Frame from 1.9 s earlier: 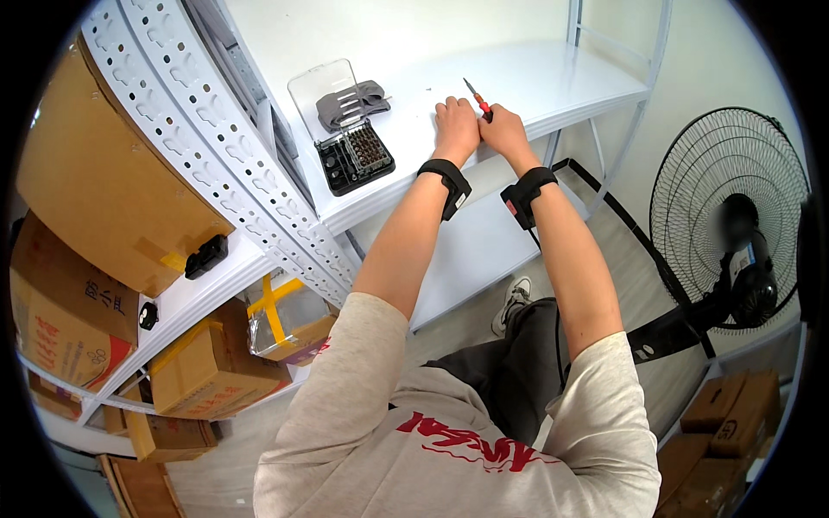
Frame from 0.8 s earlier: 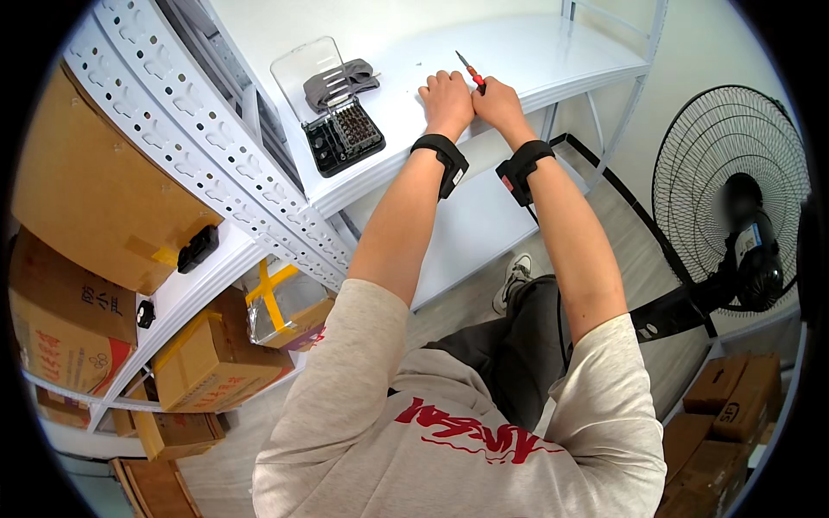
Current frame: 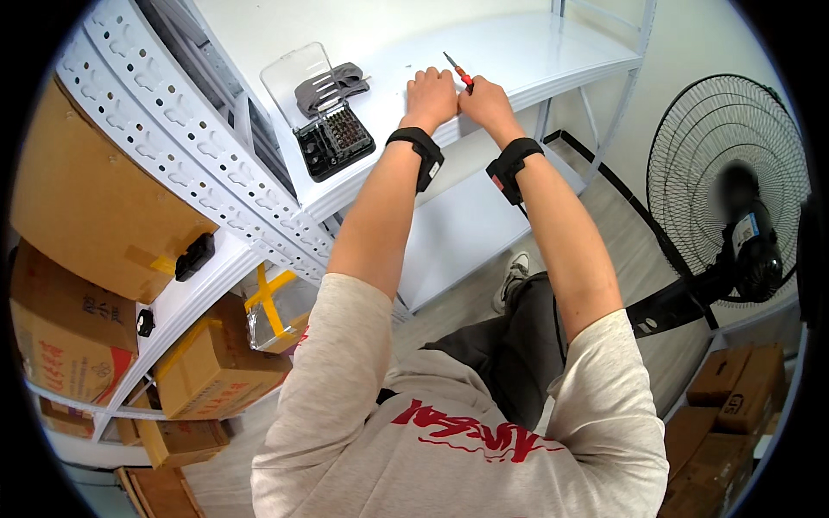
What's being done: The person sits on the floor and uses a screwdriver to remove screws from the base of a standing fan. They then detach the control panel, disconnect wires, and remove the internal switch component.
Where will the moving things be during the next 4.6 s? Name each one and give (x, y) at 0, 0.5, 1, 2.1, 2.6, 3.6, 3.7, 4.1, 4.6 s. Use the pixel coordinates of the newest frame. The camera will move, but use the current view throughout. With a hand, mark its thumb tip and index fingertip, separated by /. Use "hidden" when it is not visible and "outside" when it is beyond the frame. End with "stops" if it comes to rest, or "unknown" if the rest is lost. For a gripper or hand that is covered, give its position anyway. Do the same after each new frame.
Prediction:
red and black screwdriver: (462, 74) (464, 75) (467, 79) (611, 260) (658, 338) stops
left hand: (451, 89)/(444, 84) (428, 73)/(423, 72) (435, 82)/(429, 76) (613, 233)/(613, 227) (658, 262)/(656, 271) (662, 264)/(667, 287) (663, 264)/(668, 288) (661, 259)/(666, 281) (650, 259)/(658, 276)
right hand: (466, 94)/(471, 92) (465, 93)/(472, 89) (467, 94)/(475, 92) (607, 269)/(608, 274) (655, 325)/(647, 325) (655, 321)/(656, 322) stops

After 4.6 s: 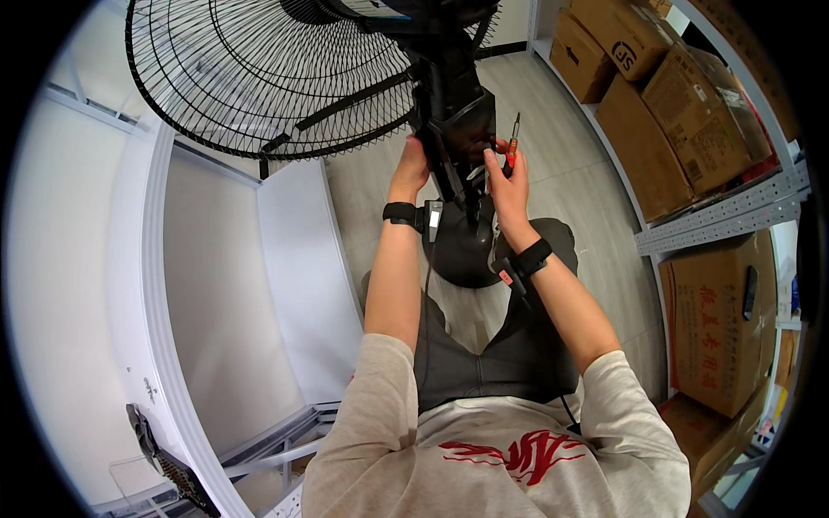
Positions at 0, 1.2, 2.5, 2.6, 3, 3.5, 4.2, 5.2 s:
red and black screwdriver: (513, 148) (520, 190) (422, 221) (418, 225) (406, 230) (405, 228) (392, 221) (393, 217)
black fan control panel: (435, 164) (373, 197) (407, 238) (405, 240) (403, 243) (406, 243) stops
left hand: (402, 134)/(436, 118) (354, 214)/(352, 182) (388, 228)/(399, 213) (385, 229)/(396, 215) (381, 235)/(389, 226) stops
right hand: (487, 153)/(493, 144) (499, 203)/(498, 194) (437, 228)/(435, 215) (434, 227)/(432, 216) (421, 228)/(421, 219) (419, 224)/(419, 216) (392, 214)/(395, 212) (400, 203)/(414, 194)

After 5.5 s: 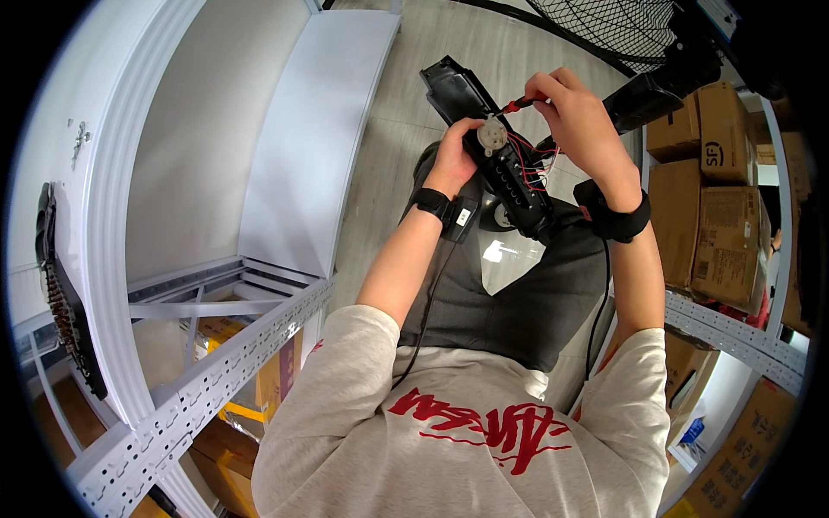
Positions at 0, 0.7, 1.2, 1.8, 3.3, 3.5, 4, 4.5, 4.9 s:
red and black screwdriver: (519, 104) (519, 105) (518, 105) (525, 95) (505, 95) (507, 95) (523, 128) (519, 143) (516, 142)
right hand: (529, 96)/(542, 93) (526, 96)/(529, 83) (528, 97)/(533, 81) (540, 91)/(543, 77) (521, 92)/(525, 83) (525, 92)/(528, 84) (542, 127)/(545, 119) (532, 143)/(535, 135) (532, 141)/(535, 134)

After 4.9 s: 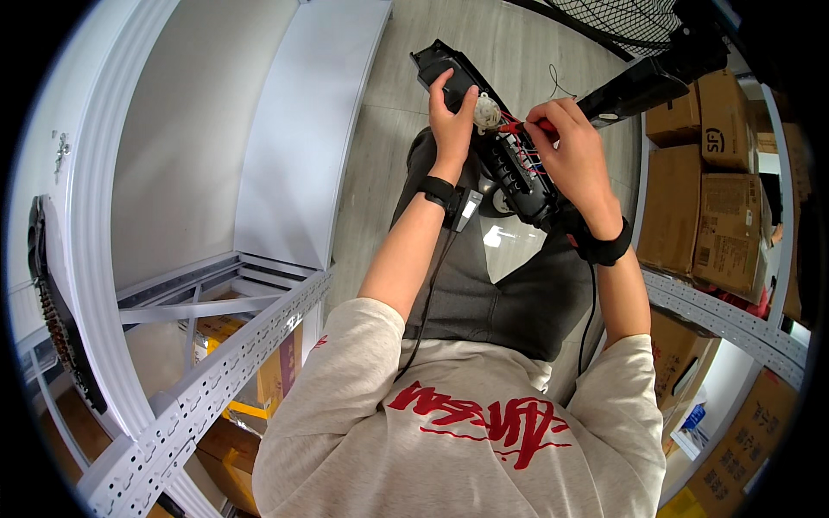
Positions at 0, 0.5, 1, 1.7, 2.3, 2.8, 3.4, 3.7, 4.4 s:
red and black screwdriver: (517, 127) (514, 128) (507, 123) (511, 122) (512, 122) (512, 121) (515, 122) (522, 97) (496, 82)
left hand: (477, 90)/(453, 73) (479, 91)/(454, 73) (477, 91)/(456, 74) (478, 91)/(454, 73) (482, 91)/(456, 72) (480, 92)/(456, 73) (480, 91)/(457, 73) (467, 90)/(458, 75) (470, 91)/(467, 86)
right hand: (534, 126)/(536, 118) (529, 127)/(547, 131) (517, 126)/(518, 116) (521, 126)/(522, 110) (517, 120)/(516, 106) (517, 124)/(513, 102) (527, 118)/(525, 103) (542, 97)/(540, 82) (516, 78)/(514, 64)

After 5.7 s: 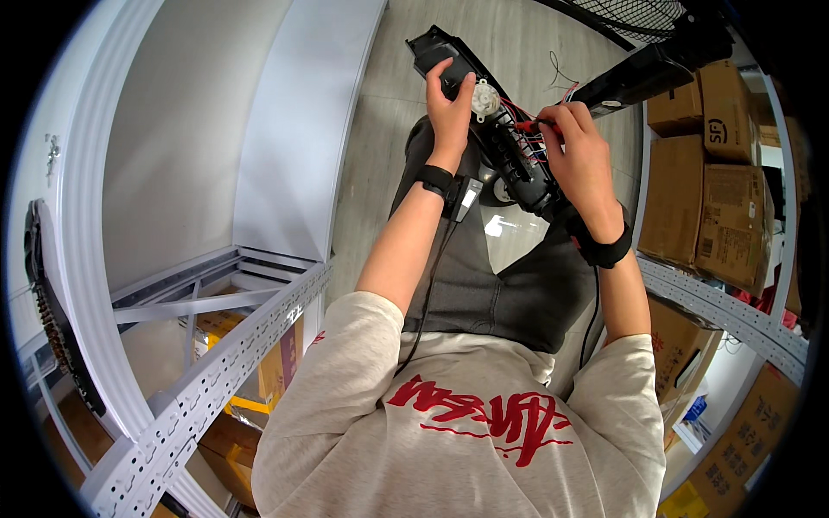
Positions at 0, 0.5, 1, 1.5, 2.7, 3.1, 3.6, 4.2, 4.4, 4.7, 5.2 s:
right hand: (547, 126)/(550, 117) (533, 125)/(521, 113) (546, 112)/(538, 97) (543, 135)/(521, 112) (541, 127)/(559, 126) (541, 130)/(550, 120) (539, 124)/(550, 117) (539, 125)/(541, 112) (537, 124)/(534, 109) stops

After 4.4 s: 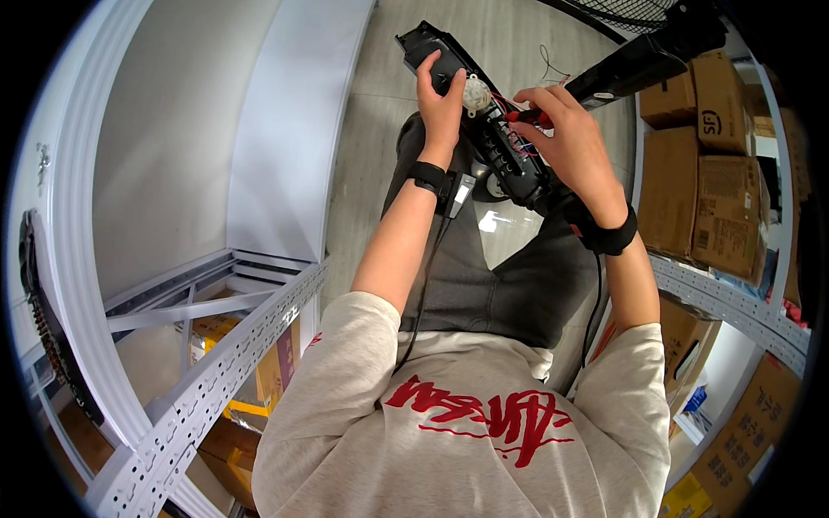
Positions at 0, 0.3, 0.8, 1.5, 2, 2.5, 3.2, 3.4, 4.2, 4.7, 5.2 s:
red and black screwdriver: (519, 117) (520, 114) (521, 116) (531, 110) (495, 69) (496, 67) (563, 153) (566, 174) stops
right hand: (529, 118)/(526, 102) (527, 113)/(521, 97) (530, 115)/(525, 97) (553, 109)/(550, 92) (517, 73)/(515, 56) (520, 73)/(517, 57) (586, 160)/(588, 145) (587, 180)/(589, 166) (582, 183)/(584, 172) (576, 181)/(580, 172) (575, 169)/(574, 159)

